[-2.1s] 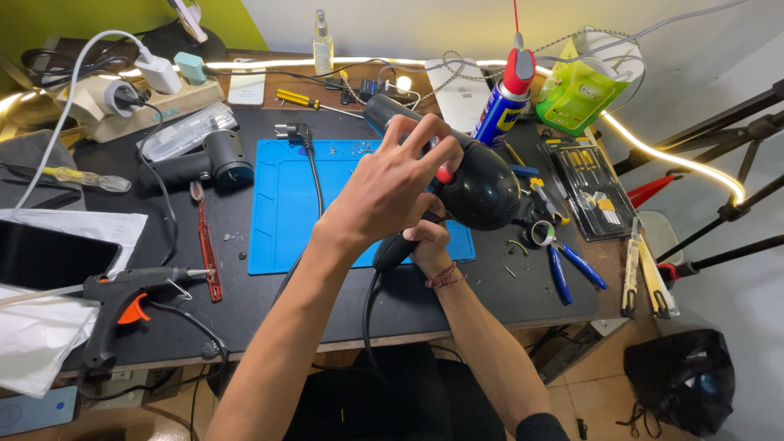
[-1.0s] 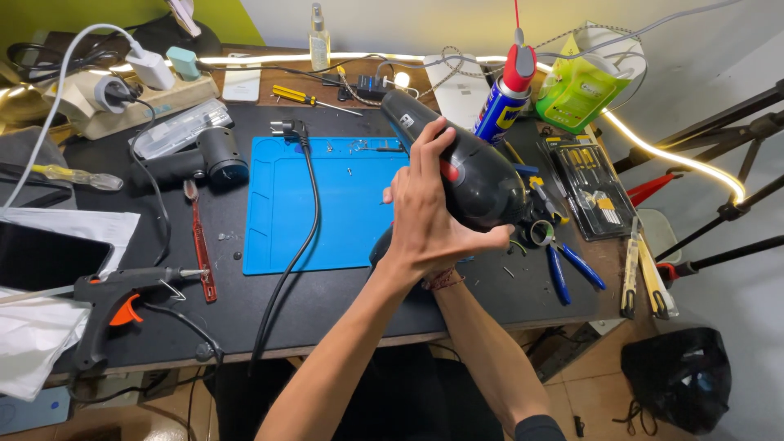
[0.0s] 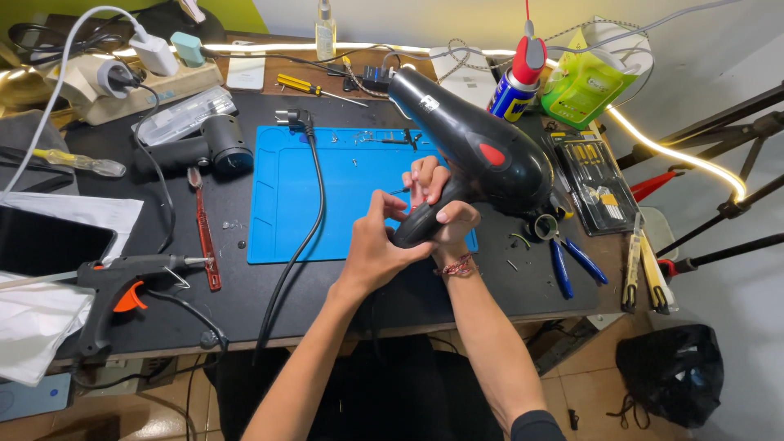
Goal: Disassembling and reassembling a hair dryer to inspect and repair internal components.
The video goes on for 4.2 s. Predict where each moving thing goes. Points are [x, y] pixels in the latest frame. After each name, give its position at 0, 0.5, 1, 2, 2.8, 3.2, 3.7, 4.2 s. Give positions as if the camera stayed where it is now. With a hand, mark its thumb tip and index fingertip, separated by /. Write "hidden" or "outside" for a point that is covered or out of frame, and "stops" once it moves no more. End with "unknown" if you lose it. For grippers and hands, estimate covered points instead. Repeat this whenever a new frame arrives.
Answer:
black hair dryer: [475, 154] [481, 156] [488, 154] [487, 165] [476, 165] stops
left hand: [433, 246]/[403, 208] [433, 241]/[409, 211] [413, 221]/[411, 221] [441, 244]/[429, 191] [480, 227]/[482, 181] [514, 269]/[485, 173] [490, 201]/[479, 164] [455, 212]/[414, 143]
right hand: [440, 221]/[440, 204] [445, 224]/[441, 207] [454, 220]/[451, 203] [442, 226]/[440, 208] [431, 217]/[426, 196] [432, 216]/[427, 199] [442, 230]/[435, 208] [430, 228]/[420, 197]

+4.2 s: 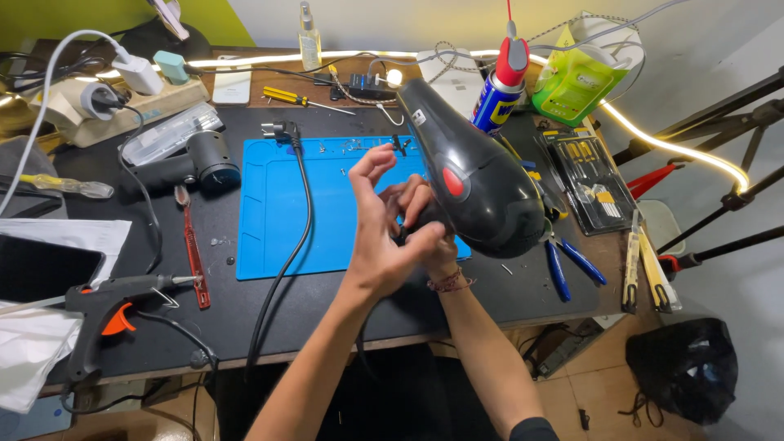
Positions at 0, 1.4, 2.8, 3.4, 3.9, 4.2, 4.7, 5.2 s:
black hair dryer: [463, 174] [395, 155] [399, 163] [391, 165] [388, 164] [384, 164] [371, 162] [404, 154]
left hand: [436, 227]/[391, 158] [406, 215]/[391, 211] [412, 222]/[397, 207] [410, 220]/[390, 209] [409, 219]/[388, 208] [409, 220]/[389, 213] [398, 217]/[381, 208] [403, 228]/[392, 203]
right hand: [422, 238]/[410, 206] [462, 182]/[473, 144] [420, 214]/[438, 153] [425, 170]/[422, 137] [422, 163]/[416, 138] [417, 161]/[407, 130] [389, 228]/[380, 206] [389, 208]/[386, 202]

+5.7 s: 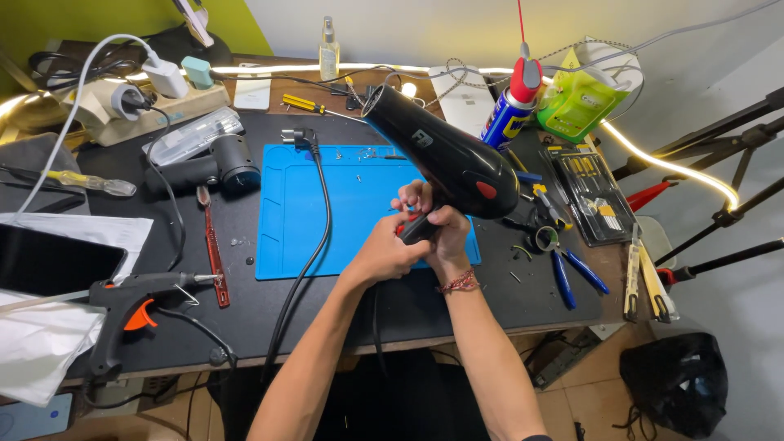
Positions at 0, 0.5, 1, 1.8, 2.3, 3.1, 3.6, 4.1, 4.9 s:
black hair dryer: [451, 165] [469, 165] [469, 165] [470, 162] [469, 164] [495, 167] [518, 173] [523, 173] [527, 176]
left hand: [428, 248]/[422, 242] [415, 223]/[429, 226] [415, 224]/[429, 225] [409, 233]/[431, 211] [409, 232]/[434, 214] [404, 240]/[422, 247] [425, 261]/[420, 265] [379, 192]/[380, 224] [420, 249]/[415, 246]
right hand: [431, 218]/[431, 211] [449, 226]/[441, 214] [450, 220]/[437, 209] [450, 224]/[440, 211] [453, 222]/[437, 209] [477, 226]/[465, 215] [499, 228]/[488, 216] [502, 225]/[493, 214] [495, 220]/[486, 206]

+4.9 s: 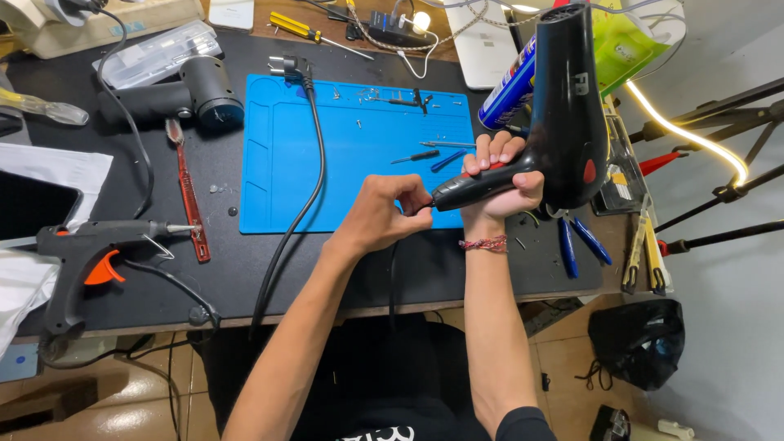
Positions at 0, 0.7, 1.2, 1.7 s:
left hand: [432, 210]/[426, 207] [437, 209]/[427, 205] [437, 206]/[433, 185] [440, 211]/[444, 172]

